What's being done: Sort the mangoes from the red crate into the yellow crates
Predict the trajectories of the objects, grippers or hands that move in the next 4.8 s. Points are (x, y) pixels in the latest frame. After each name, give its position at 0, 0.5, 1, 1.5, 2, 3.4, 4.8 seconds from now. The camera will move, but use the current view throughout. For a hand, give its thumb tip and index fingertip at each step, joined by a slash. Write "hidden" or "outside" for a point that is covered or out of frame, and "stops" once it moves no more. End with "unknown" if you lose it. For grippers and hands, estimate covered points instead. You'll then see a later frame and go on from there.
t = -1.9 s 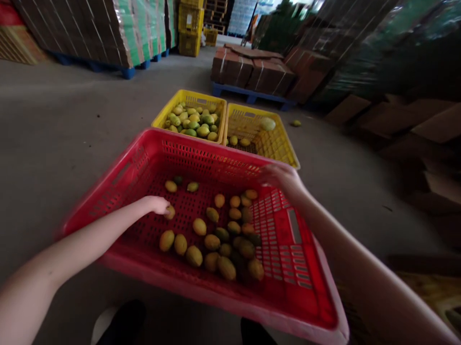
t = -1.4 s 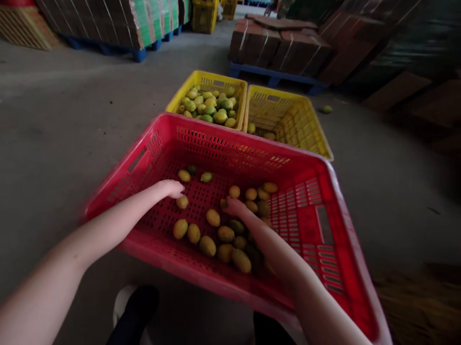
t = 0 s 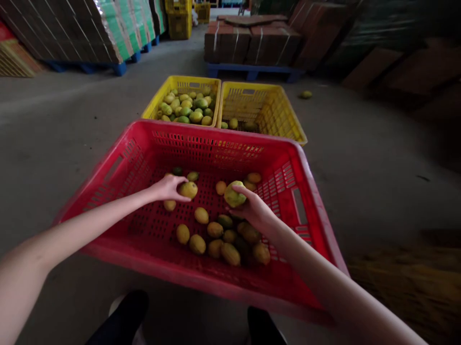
yellow-green mango: (235, 194) (228, 192) (228, 190) (225, 190) (228, 191) (219, 203) (186, 166)
yellow mango with dark stem: (188, 190) (201, 187) (202, 187) (202, 185) (203, 190) (204, 189) (232, 182)
left hand: (188, 200)/(188, 186) (204, 201)/(201, 176) (205, 199)/(206, 174) (208, 200)/(203, 177) (208, 208)/(207, 178) (203, 179)/(209, 187) (200, 178)/(188, 158)
right hand: (232, 185)/(231, 188) (216, 199)/(225, 180) (221, 196)/(227, 177) (215, 196)/(224, 185) (213, 202)/(228, 181) (217, 190)/(214, 185) (222, 188)/(231, 175)

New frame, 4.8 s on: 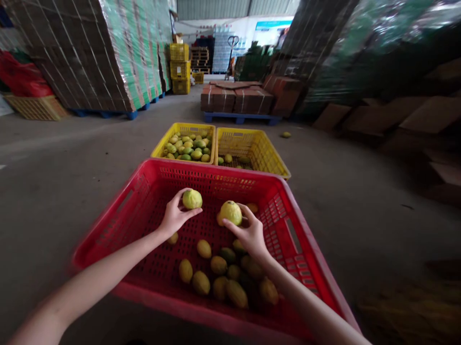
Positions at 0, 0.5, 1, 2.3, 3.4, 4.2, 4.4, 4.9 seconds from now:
yellow-green mango: (192, 199) (206, 213) (206, 212) (202, 211) (203, 214) (201, 219) (202, 221) (201, 212)
yellow mango with dark stem: (230, 214) (229, 215) (227, 215) (221, 213) (224, 215) (223, 223) (225, 223) (231, 221)
left hand: (203, 209)/(193, 192) (209, 222)/(211, 203) (205, 217)/(211, 203) (201, 207)/(203, 206) (203, 210)/(203, 212) (211, 234)/(209, 217) (210, 240)/(211, 216) (201, 196)/(211, 197)
right hand: (223, 218)/(229, 207) (221, 222)/(231, 205) (220, 223)/(229, 205) (227, 214)/(222, 210) (229, 212)/(223, 213) (214, 231)/(217, 219) (213, 234)/(220, 215) (234, 202)/(221, 205)

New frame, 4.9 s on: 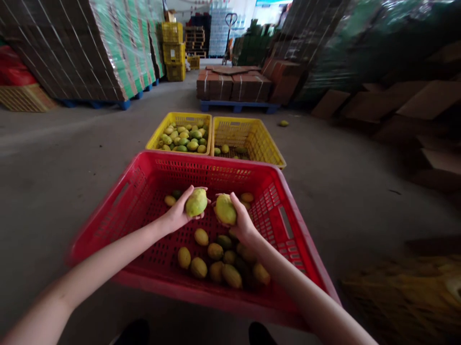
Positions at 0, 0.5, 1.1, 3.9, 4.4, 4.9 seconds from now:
yellow mango with dark stem: (225, 210) (224, 198) (226, 200) hidden hidden hidden
left hand: (195, 187)/(206, 187) (193, 181)/(198, 174) (193, 185)/(200, 176) unknown
right hand: (228, 192)/(217, 195) (234, 181)/(229, 181) (238, 184)/(230, 183) unknown

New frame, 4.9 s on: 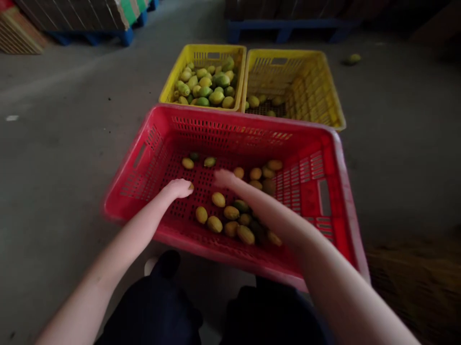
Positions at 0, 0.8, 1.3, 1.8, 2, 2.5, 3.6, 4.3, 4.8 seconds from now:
yellow mango: (218, 199) (262, 169) (282, 166) (275, 167) (270, 171) (252, 181) (252, 174) (252, 174) (255, 170)
green and yellow mango: (215, 224) (215, 224) (215, 224) (217, 228) (227, 210) (226, 168) (225, 171) (227, 170) (229, 162)
left hand: (192, 191)/(188, 190) (208, 211)/(209, 208) (241, 204)/(241, 202) (220, 232)/(223, 224) (222, 220)/(226, 209) (235, 175)/(232, 164) (235, 185)/(229, 162) (235, 184)/(233, 160) (232, 170)/(229, 155)
right hand: (206, 160)/(204, 163) (270, 158)/(258, 165) (295, 157)/(277, 161) (287, 159)/(270, 163) (278, 161)/(265, 167) (248, 177)/(249, 172) (244, 184)/(255, 163) (248, 182)/(254, 163) (259, 182)/(263, 162)

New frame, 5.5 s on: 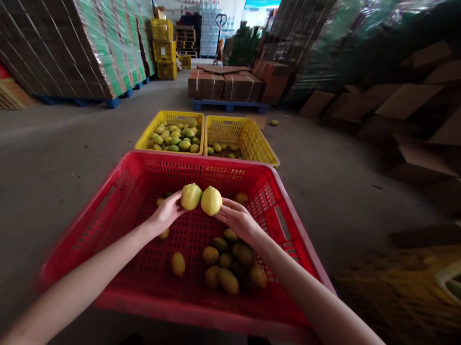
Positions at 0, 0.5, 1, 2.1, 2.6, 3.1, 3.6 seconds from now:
yellow mango: (211, 201) (207, 212) (224, 207) (224, 207) (229, 209) (227, 189) (220, 199)
green and yellow mango: (191, 196) (187, 200) (192, 207) (196, 203) (183, 209) (192, 180) (191, 196)
left hand: (183, 191)/(189, 191) (196, 199)/(193, 194) (195, 196)/(197, 207) (199, 210)/(196, 192) (185, 190)/(197, 196) (189, 171)/(199, 165) (189, 182)/(193, 179)
right hand: (220, 207)/(215, 199) (214, 213)/(205, 210) (211, 212)/(220, 198) (219, 205)/(221, 199) (230, 199)/(216, 204) (241, 174)/(232, 172) (230, 182)/(223, 179)

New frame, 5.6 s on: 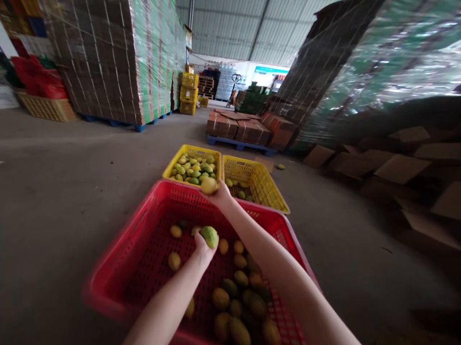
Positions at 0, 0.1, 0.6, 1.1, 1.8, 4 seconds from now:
yellow mango: (209, 186) (198, 170) (183, 178) stops
green and yellow mango: (209, 237) (212, 238) (214, 244) (213, 267) (212, 308) (212, 308)
round yellow mango: (174, 261) (174, 261) (174, 261) (174, 261) (174, 261) (208, 242)
right hand: (217, 180)/(211, 182) (211, 167)/(204, 170) (240, 235)/(236, 228) (239, 271)/(239, 266) (236, 268)/(240, 261) (215, 323)/(216, 325)

